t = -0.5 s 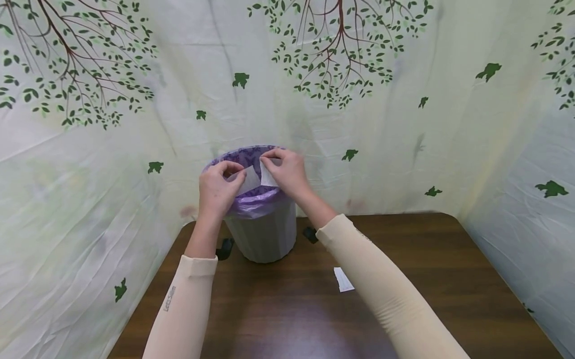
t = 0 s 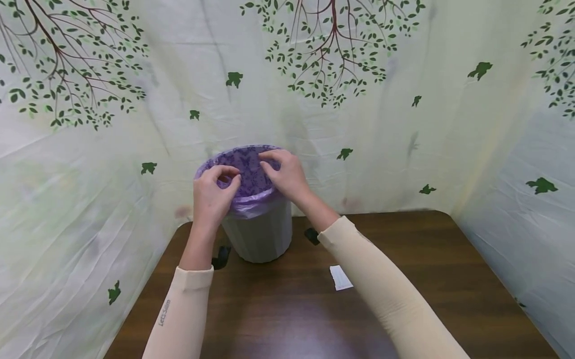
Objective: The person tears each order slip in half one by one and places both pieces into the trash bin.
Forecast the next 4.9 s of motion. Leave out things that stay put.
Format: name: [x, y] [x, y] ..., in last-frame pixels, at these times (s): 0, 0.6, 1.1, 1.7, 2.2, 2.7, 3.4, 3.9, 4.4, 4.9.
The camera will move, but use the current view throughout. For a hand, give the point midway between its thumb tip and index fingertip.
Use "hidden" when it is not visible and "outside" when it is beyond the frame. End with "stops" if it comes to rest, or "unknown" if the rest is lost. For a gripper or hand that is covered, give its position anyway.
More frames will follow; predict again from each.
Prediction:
white paper order slip: [341, 277] [341, 277] [341, 277] [341, 277] [341, 277] [359, 267] [358, 269] [359, 278] [354, 263] [352, 263]
left hand: [231, 175] [258, 210] [273, 241] [305, 251] [331, 255] [334, 263] [335, 268] [335, 271] [330, 262] [329, 261]
right hand: [252, 160] [303, 186] [346, 229] [355, 247] [351, 256] [352, 261] [352, 265] [351, 269] [346, 261] [336, 259]

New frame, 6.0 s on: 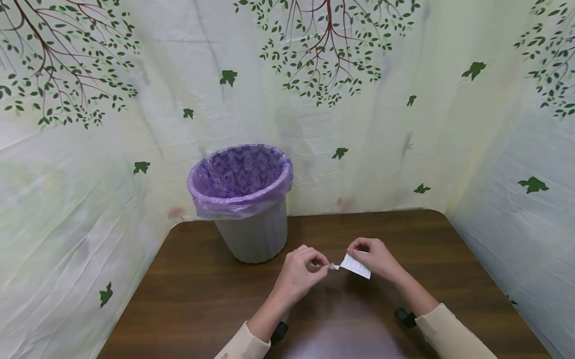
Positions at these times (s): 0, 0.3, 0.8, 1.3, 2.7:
white paper order slip: [356, 265] [363, 266] [348, 242] [299, 173] hidden
torn half of white order slip: [331, 266] [319, 274] [298, 250] [252, 177] hidden
left hand: [320, 266] [313, 264] [289, 240] [240, 167] [225, 174]
right hand: [340, 252] [345, 250] [330, 227] [284, 168] [252, 165]

